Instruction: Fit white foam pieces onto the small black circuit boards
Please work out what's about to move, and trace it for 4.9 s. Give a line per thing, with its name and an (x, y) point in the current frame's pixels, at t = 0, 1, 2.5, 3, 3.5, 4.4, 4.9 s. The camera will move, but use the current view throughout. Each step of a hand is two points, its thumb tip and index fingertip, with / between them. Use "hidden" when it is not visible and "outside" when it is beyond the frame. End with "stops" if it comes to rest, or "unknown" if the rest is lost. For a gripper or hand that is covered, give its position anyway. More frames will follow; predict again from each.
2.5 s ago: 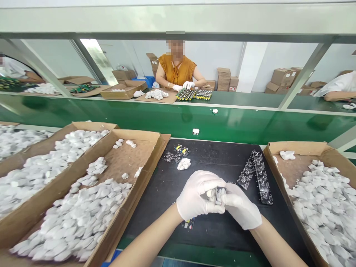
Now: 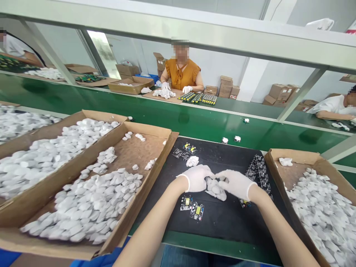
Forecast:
small white foam lump: (192, 161) (192, 161) (192, 161) (194, 159) (215, 174) (224, 181) (226, 180)
left hand: (205, 182)/(216, 183) (221, 186)/(218, 181) (229, 185)/(236, 177) (195, 165)/(196, 157) (219, 179)/(217, 167) (232, 185)/(227, 178) (230, 181)/(226, 175)
right hand: (219, 180)/(215, 179) (223, 189)/(221, 186) (233, 176)/(228, 187) (238, 172)/(231, 170) (236, 172)/(229, 173) (229, 183)/(230, 185) (237, 173)/(235, 181)

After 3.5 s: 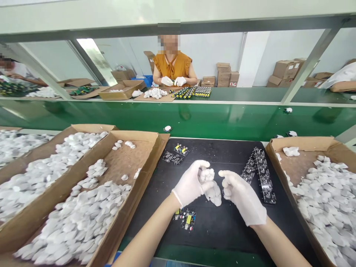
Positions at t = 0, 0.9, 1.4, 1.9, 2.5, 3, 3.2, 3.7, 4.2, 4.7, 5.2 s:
small black circuit board with yellow component: hidden hidden hidden hidden (229, 195) (229, 195) (228, 191) (225, 180) (214, 180) (214, 183) (220, 187)
small white foam lump: (207, 176) (213, 185) (215, 184) (218, 191) (185, 157) (184, 167) stops
left hand: (211, 182)/(208, 167) (220, 191)/(217, 181) (217, 187)/(215, 178) (220, 198)/(222, 188) (192, 163)/(194, 158) (220, 194)/(226, 183) (230, 207)/(238, 192) (227, 193)/(229, 170) (208, 174)/(221, 171) (209, 173)/(225, 174) (216, 182)/(228, 177)
right hand: (226, 174)/(220, 175) (216, 189)/(220, 190) (225, 176)/(224, 185) (224, 177)/(228, 190) (235, 177)/(240, 176) (268, 197)/(263, 186) (273, 205)/(263, 196) (260, 188)/(250, 177) (231, 173)/(226, 162) (235, 176)/(228, 177) (226, 190)/(224, 178)

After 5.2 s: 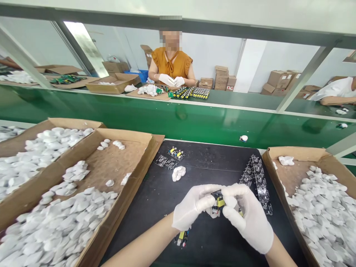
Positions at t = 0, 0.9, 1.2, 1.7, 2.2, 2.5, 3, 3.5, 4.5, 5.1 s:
small black circuit board with yellow component: (219, 200) (219, 192) (221, 195) (220, 205) (219, 209) (219, 207) (221, 208) (217, 209) (218, 202) (219, 204)
white foam piece: (229, 200) (224, 199) (225, 202) (224, 209) (225, 213) (224, 208) (225, 211) (223, 212) (223, 206) (223, 206)
left hand: (216, 196)/(227, 189) (218, 200)/(220, 183) (218, 208)/(218, 178) (227, 225)/(226, 194) (227, 232)/(224, 197) (226, 226)/(221, 194) (229, 224)/(226, 197) (227, 228)/(221, 198) (225, 218)/(225, 195) (229, 224)/(225, 194)
right hand: (225, 204)/(224, 192) (221, 195)/(223, 170) (220, 200)/(215, 195) (224, 203)/(225, 213) (225, 200)/(219, 215) (217, 208)/(211, 203) (216, 202)/(212, 204) (222, 204)/(224, 217) (220, 203)/(224, 215) (221, 201)/(226, 216)

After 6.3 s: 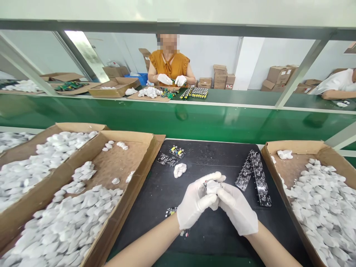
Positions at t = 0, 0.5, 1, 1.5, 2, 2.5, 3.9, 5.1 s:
small black circuit board with yellow component: (212, 187) (220, 190) (216, 192) (217, 192) (216, 190) (217, 191) (212, 193) (213, 192)
white foam piece: (212, 187) (219, 190) (217, 192) (218, 194) (216, 191) (219, 193) (212, 195) (212, 200)
left hand: (217, 196)/(219, 175) (220, 197)/(224, 177) (222, 205)/(220, 182) (222, 202)/(222, 184) (219, 195)/(219, 179) (223, 196)/(222, 182) (223, 210)/(224, 185) (213, 191)/(222, 189)
right hand: (216, 187)/(215, 201) (219, 185)/(220, 199) (221, 184)/(218, 200) (223, 184)/(219, 201) (219, 184)/(211, 195) (221, 185)/(221, 199) (214, 194)/(209, 201) (212, 195)/(213, 200)

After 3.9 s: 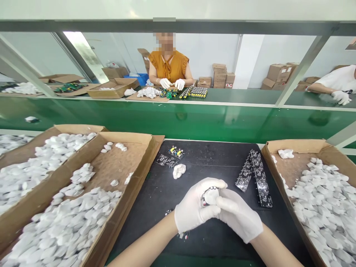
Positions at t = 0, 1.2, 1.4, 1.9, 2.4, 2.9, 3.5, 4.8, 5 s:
small black circuit board with yellow component: (211, 195) (212, 195) (212, 194) (211, 193) (213, 191) (211, 192) (217, 200) (215, 197) (214, 200)
white foam piece: (211, 197) (211, 202) (208, 201) (208, 200) (210, 198) (210, 196) (220, 203) stops
left hand: (222, 213)/(224, 186) (212, 193)/(222, 190) (212, 192)/(220, 194) (208, 186)/(219, 192) (208, 185)/(222, 187) (205, 186)/(219, 180) (222, 208)/(228, 189) (222, 210)/(227, 189) (225, 222)/(227, 188)
right hand: (213, 197)/(208, 203) (211, 197)/(212, 202) (207, 197)/(209, 203) (207, 196)/(213, 200) (212, 194)/(216, 204) (216, 191)/(209, 199) (212, 198)/(221, 209) (214, 192)/(217, 208) (219, 188)/(219, 209)

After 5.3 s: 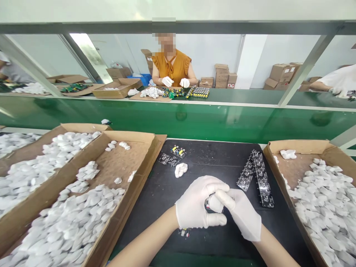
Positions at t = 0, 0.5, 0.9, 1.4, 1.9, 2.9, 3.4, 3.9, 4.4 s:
small black circuit board with yellow component: (214, 202) (213, 200) (214, 197) (217, 190) (217, 161) (217, 129) (213, 131) (209, 133) (221, 132)
white foam piece: (215, 203) (212, 203) (212, 200) (213, 193) hidden hidden hidden (210, 133) (222, 134)
left hand: (229, 222)/(232, 191) (225, 233)/(227, 192) (223, 223)/(222, 183) (217, 188)/(223, 183) unknown
right hand: (213, 190)/(222, 212) (217, 199)/(214, 214) (216, 196)/(213, 209) (217, 190)/(211, 193) (208, 199)/(199, 199) (201, 206)/(194, 201) (207, 198)/(204, 189) (204, 210)/(197, 207) (204, 210)/(197, 208)

